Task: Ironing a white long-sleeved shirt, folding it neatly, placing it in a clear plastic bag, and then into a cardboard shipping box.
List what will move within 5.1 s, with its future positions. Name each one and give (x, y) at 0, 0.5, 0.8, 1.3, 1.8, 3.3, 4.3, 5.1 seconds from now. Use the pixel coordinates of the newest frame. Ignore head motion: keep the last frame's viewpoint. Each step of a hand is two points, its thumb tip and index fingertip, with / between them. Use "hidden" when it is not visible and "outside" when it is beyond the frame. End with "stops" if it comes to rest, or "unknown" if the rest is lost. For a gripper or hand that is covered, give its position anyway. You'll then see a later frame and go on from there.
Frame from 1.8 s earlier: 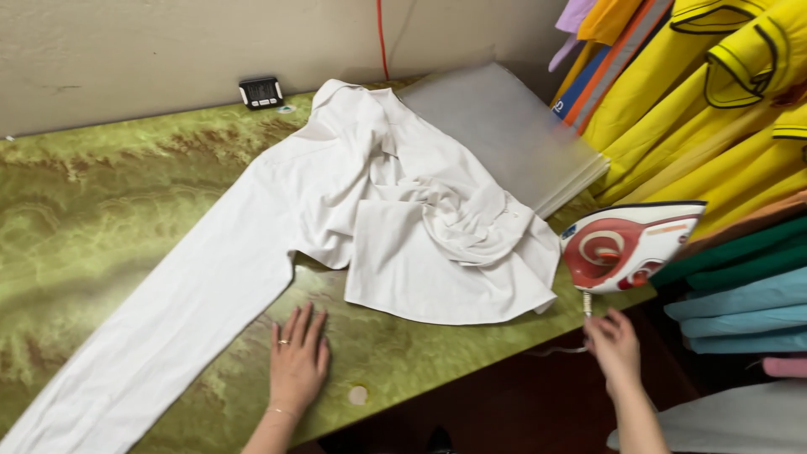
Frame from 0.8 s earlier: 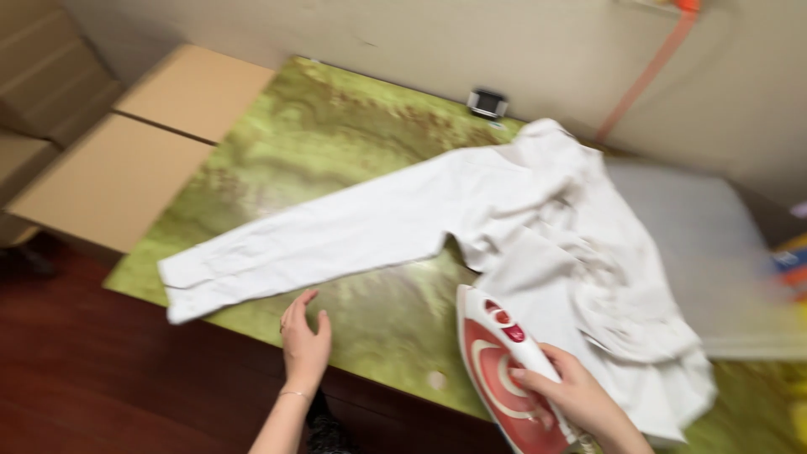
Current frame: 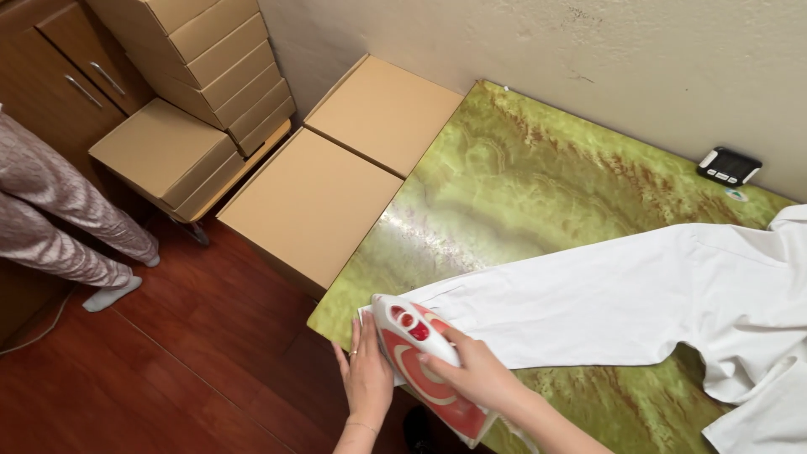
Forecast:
red and white iron: (429, 366) (598, 316) (679, 293) (664, 288) (678, 276) (351, 312) (402, 257) (402, 250)
white long-sleeved shirt: (719, 296) (719, 296) (719, 296) (719, 296) (719, 296) (719, 296) (789, 400) outside
left hand: (373, 356)/(368, 316) (371, 360)/(371, 316) (368, 356)/(368, 316) (478, 300)/(477, 273) (735, 256)/(721, 272) (361, 319)/(362, 324) (398, 301)/(392, 285) (530, 354)/(550, 335)
right hand: (423, 356)/(426, 332) (607, 294)/(618, 314) (703, 265)/(699, 292) (710, 318)/(719, 307) (663, 357)/(680, 328) (525, 333)/(568, 302) (663, 373)/(677, 351) outside

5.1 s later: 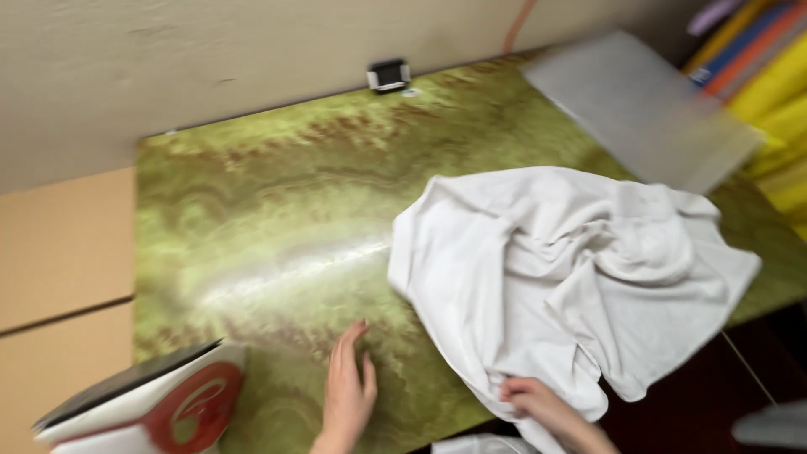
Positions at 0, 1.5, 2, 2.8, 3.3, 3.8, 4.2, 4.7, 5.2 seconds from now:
white long-sleeved shirt: (561, 284) (554, 432) (596, 395) (489, 228) (452, 220) (453, 220) (457, 220) (453, 218) (463, 239)
right hand: (512, 405)/(506, 404) (755, 382)/(724, 368) outside (673, 19)/(680, 7) (548, 87)/(550, 86) (507, 99)/(510, 77) (472, 113)/(479, 116) (429, 104)/(435, 107) (511, 237)/(508, 218)

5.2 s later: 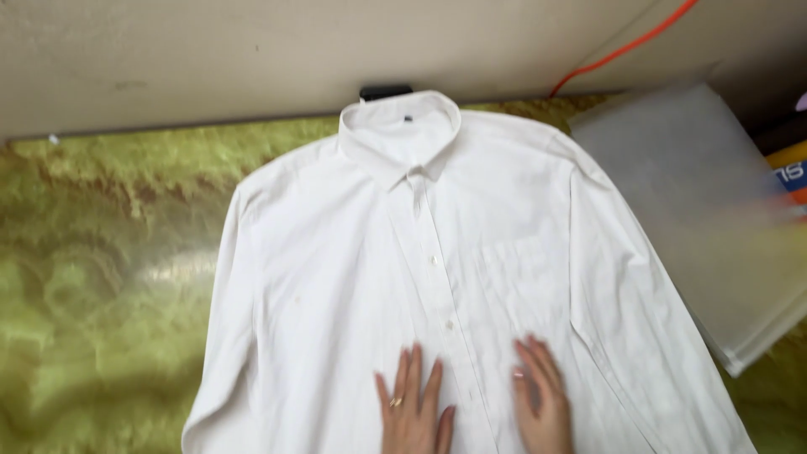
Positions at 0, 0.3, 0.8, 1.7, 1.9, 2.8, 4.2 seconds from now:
white long-sleeved shirt: (448, 315) (448, 315) (448, 315) (473, 392) (474, 390) (484, 383) (445, 317)
left hand: (449, 402)/(437, 358) outside/(397, 419) outside outside outside outside/(495, 428) (255, 335)/(256, 339)
right hand: (516, 370)/(517, 342) (575, 403)/(580, 372) (578, 393)/(580, 366) (561, 372)/(561, 342) (523, 394)/(520, 365) (524, 444)/(506, 423) (617, 379)/(617, 374)

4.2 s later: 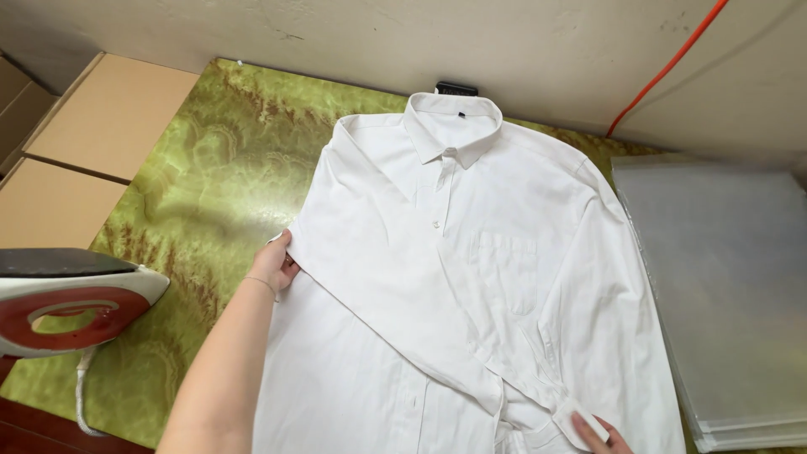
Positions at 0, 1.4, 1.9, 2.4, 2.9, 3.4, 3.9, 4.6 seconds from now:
white long-sleeved shirt: (441, 303) (427, 290) (427, 290) (421, 304) (414, 289) (420, 295) (435, 293) (431, 298)
left hand: (289, 231)/(289, 237) (368, 177)/(351, 142) (357, 277)/(348, 241) (449, 342)/(448, 311) (317, 341)/(354, 351) (309, 375)/(308, 368) (279, 357)/(283, 374) (275, 368)/(271, 371)
right hand: (574, 415)/(580, 419) (463, 378)/(481, 353) outside outside (397, 441)/(397, 396) (598, 281)/(593, 285) (630, 280)/(632, 289) (561, 175)/(585, 159)

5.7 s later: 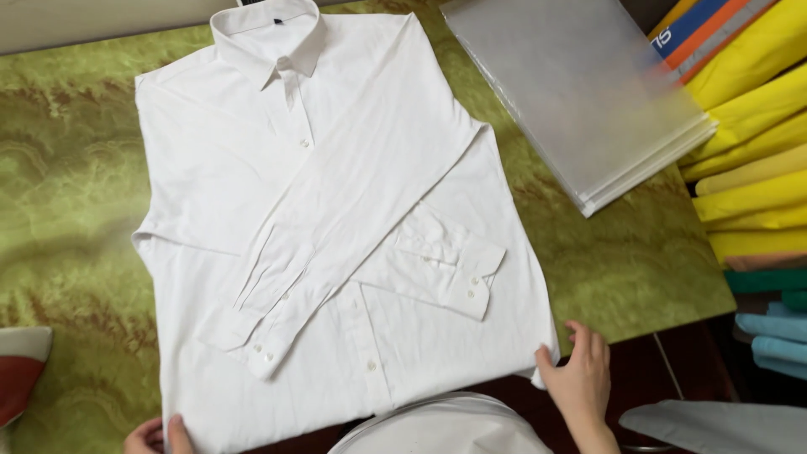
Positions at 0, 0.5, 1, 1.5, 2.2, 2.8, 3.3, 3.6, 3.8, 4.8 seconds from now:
white long-sleeved shirt: (334, 221) (359, 226) (347, 207) (347, 207) (350, 192) (346, 199) (370, 288) (378, 282) (380, 286) (374, 290)
right hand: (544, 349)/(565, 327) (599, 364)/(609, 352) (369, 265)/(357, 235) (400, 134)/(407, 104) (417, 55)/(437, 42) (564, 135)/(554, 116) (550, 293)/(547, 250) (500, 185)/(523, 166) (509, 154)/(527, 171) (434, 188)/(433, 160)

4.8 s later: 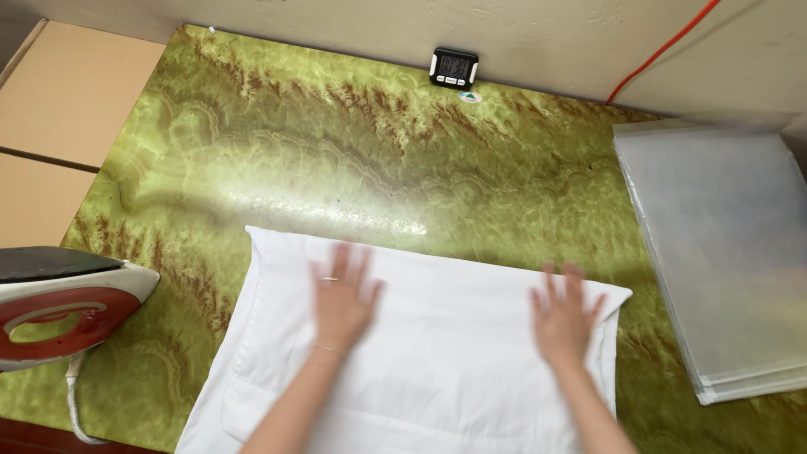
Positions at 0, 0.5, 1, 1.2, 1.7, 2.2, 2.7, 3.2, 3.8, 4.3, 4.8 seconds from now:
white long-sleeved shirt: (429, 353) (429, 353) (429, 353) (429, 353) (429, 353) (429, 353) (429, 353) (429, 353) (429, 353) (425, 350) (425, 311)
left hand: (381, 284)/(368, 250) (378, 349)/(361, 309) (320, 396)/(301, 356) (253, 403)/(228, 364) (401, 415)/(402, 375) (283, 379)/(260, 341) (371, 317)/(366, 282) (385, 301)/(378, 265) (296, 273)/(285, 242) (296, 275)/(276, 276) (209, 240)/(207, 220)
right hand: (535, 292)/(545, 265) (473, 312)/(492, 286) (524, 395)/(534, 360) (583, 405)/(599, 374) (406, 410)/(407, 374) (611, 438)/(640, 414) (495, 327)/(500, 296) (484, 312)/(497, 282) (581, 325)/(599, 294) (575, 318)/(588, 322) (676, 297)/(691, 272)

